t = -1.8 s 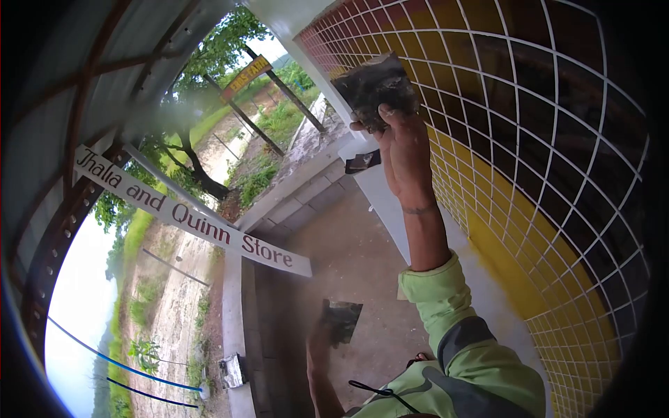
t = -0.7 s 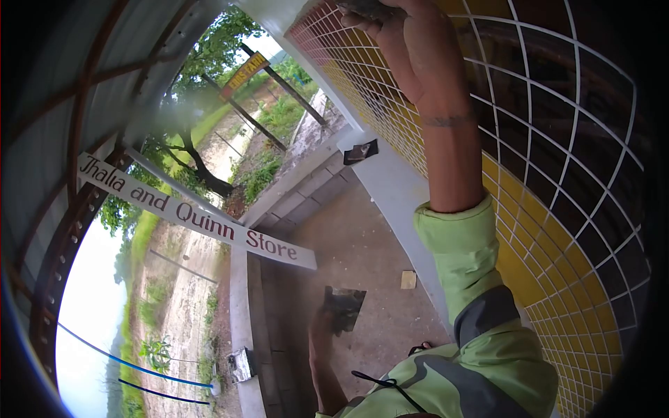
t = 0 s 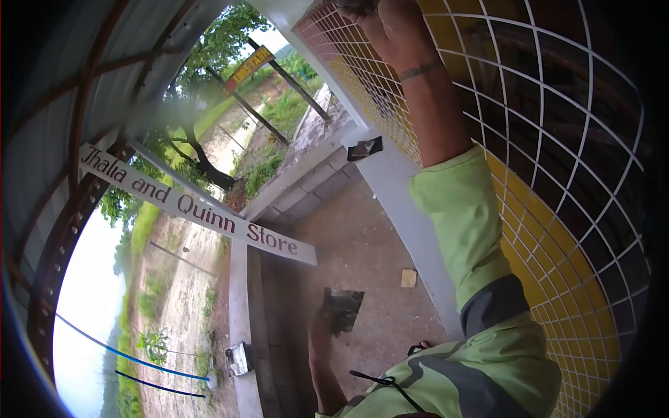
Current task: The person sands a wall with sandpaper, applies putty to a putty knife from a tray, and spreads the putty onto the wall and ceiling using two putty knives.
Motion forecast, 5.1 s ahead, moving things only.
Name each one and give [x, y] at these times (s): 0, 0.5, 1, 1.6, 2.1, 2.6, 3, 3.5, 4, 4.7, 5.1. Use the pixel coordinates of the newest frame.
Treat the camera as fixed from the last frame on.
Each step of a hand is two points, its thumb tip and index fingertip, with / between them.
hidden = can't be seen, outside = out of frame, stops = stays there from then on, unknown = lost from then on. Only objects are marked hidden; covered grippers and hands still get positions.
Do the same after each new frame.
wide metal putty blade: [355, 5] [367, 18] [359, 5] [408, 38] [382, 5] [369, 5] outside [322, 3] outside [368, 1] outside
wide metal putty blade: [343, 310] [346, 305] [345, 305] [349, 303] [309, 300] [305, 296] [306, 292] [305, 289] stops
left hand: [327, 312]/[334, 306] [329, 308]/[337, 303] [330, 307]/[338, 303] [331, 305]/[336, 297] [297, 303]/[302, 296] [290, 299]/[294, 293] [291, 294]/[295, 288] [290, 293]/[293, 286] [289, 292]/[293, 285] [293, 286]/[297, 279] [293, 287]/[296, 280]
right hand: outside [390, 15]/[375, 2] outside [429, 43]/[413, 23] [387, 6]/outside [377, 4]/outside outside [313, 3]/outside outside [357, 6]/outside outside

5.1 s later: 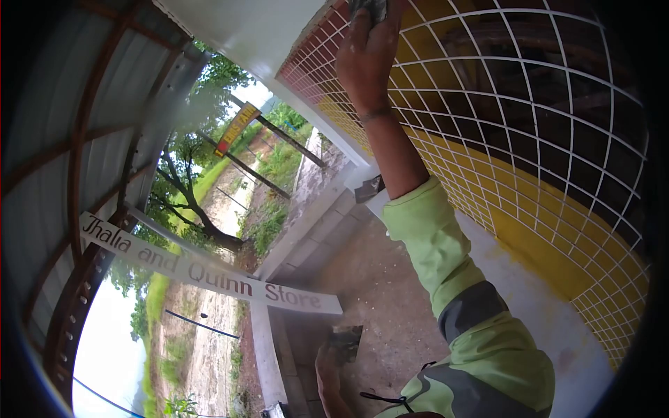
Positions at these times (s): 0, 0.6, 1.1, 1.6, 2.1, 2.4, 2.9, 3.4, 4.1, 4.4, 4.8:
wide metal putty blade: [368, 8] [351, 10] [306, 40] [354, 12] [369, 147] [396, 274] [391, 27] [370, 22] [353, 15] [332, 20] [380, 217]
wide metal putty blade: [346, 343] [346, 342] [344, 340] [339, 341] [344, 337] [352, 332] [356, 302] [353, 306] [351, 314] [348, 320] [351, 326]
left hand: [331, 348]/[333, 339] [331, 347]/[332, 339] [329, 346]/[332, 338] [327, 348]/[332, 338] [332, 341]/[337, 332] [341, 337]/[348, 329] [345, 305]/[350, 298] [343, 309]/[349, 302] [340, 318]/[345, 310] [338, 323]/[344, 316] [340, 327]/[348, 322]
right hand: [366, 5]/outside [339, 5]/outside [294, 58]/[328, 18] [338, 8]/outside [366, 172]/[376, 143] [402, 283]/[401, 268] [396, 41]/[393, 35] [369, 27]/[364, 20] [345, 13]/outside [309, 26]/outside [380, 235]/[380, 217]

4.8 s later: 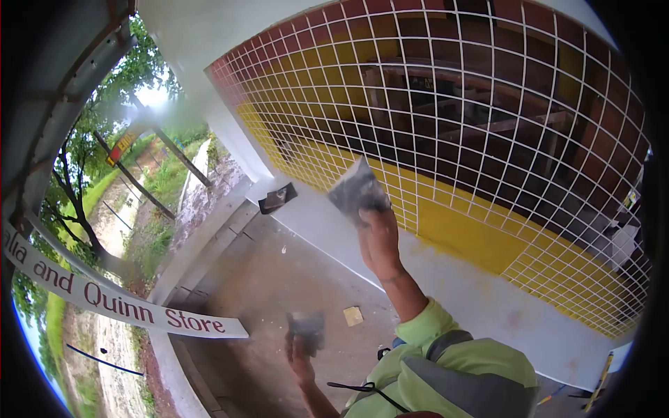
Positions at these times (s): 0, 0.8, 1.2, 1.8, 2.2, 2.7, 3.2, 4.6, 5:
wide metal putty blade: [359, 191] [281, 220] [251, 216] [243, 207] [317, 102] [375, 30] [370, 20] [358, 20] [341, 18]
wide metal putty blade: [306, 331] [276, 255] [247, 237] [237, 215] [241, 200] [269, 184] [278, 182] [280, 196] [279, 195]
left hand: [296, 335]/[300, 328] [257, 263]/[259, 253] [237, 246]/[236, 241] [227, 217]/[233, 214] [231, 199]/[238, 198] [259, 182]/[265, 182] [268, 181]/[274, 180] [270, 201]/[272, 191] [268, 196]/[272, 188]
right hand: [360, 210]/[357, 193] [293, 221]/[287, 220] [258, 220]/[247, 213] [248, 211]/[244, 205] [317, 118]/[322, 107] [378, 36]/[383, 35] [374, 24]/[375, 18] [372, 16]/[367, 20] [351, 6]/[349, 3]

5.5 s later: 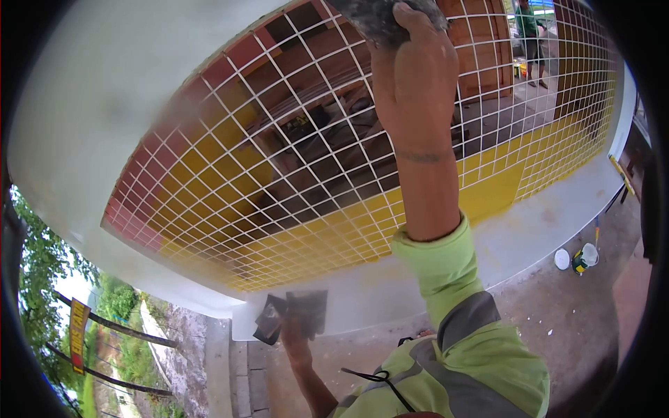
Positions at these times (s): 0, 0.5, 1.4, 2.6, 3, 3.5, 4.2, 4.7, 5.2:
wide metal putty blade: [387, 15] [367, 24] [391, 28] [409, 76] [352, 235] [376, 218] [358, 249] [369, 68] [337, 36]
wide metal putty blade: [306, 313] [309, 310] [312, 312] [309, 307] [340, 273] [343, 274] [342, 279] [334, 295] [333, 296]
left hand: [295, 320]/[293, 310] [297, 317]/[298, 308] [301, 317]/[300, 307] [299, 314]/[300, 305] [322, 280]/[316, 264] [320, 283]/[312, 266] [332, 290]/[327, 277] [316, 303]/[311, 293] [314, 305]/[309, 295]
right hand: [400, 17]/[400, 4] [385, 2]/[380, 3] [407, 7]/outside [420, 94]/[419, 75] [394, 239]/[359, 237] [394, 228]/[386, 219] [369, 242]/[359, 235] [388, 92]/[386, 75] [362, 26]/[343, 26]

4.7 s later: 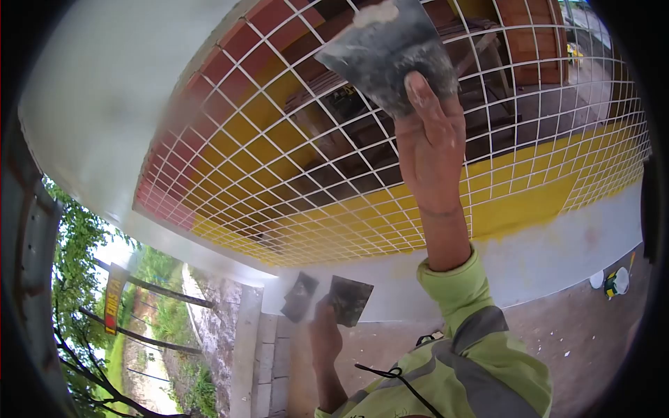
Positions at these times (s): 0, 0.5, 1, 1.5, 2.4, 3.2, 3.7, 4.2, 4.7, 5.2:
wide metal putty blade: [389, 54] [339, 13] [315, 6] [327, 36] [296, 2] outside outside outside outside outside
wide metal putty blade: [350, 300] [350, 299] [351, 306] [351, 311] [360, 314] [363, 317] stops
left hand: [330, 307]/[328, 294] [329, 307]/[327, 294] [329, 311]/[330, 298] [329, 316]/[331, 303] [337, 318]/[338, 306] [341, 320]/[343, 307] stops
right hand: [415, 90]/[415, 64] outside outside outside outside outside outside outside outside outside

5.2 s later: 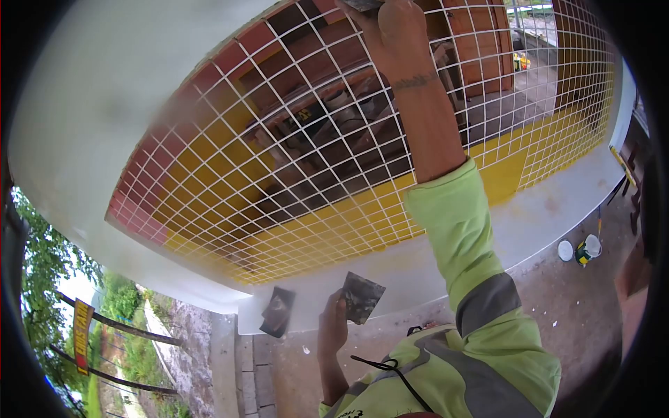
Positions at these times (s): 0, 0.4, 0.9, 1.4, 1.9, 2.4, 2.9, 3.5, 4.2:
wide metal putty blade: [362, 4] [376, 12] hidden hidden hidden hidden [377, 3] [364, 9] [349, 18]
left hand: [343, 300]/[342, 290] [345, 300]/[344, 291] [348, 300]/[347, 291] [347, 302]/[346, 293] [347, 301]/[346, 292] [347, 303]/[346, 293] [349, 302]/[347, 293] [350, 302]/[347, 293] [354, 299]/[357, 290]
right hand: outside outside outside/[360, 1] outside outside outside outside outside [363, 2]/[363, 10]

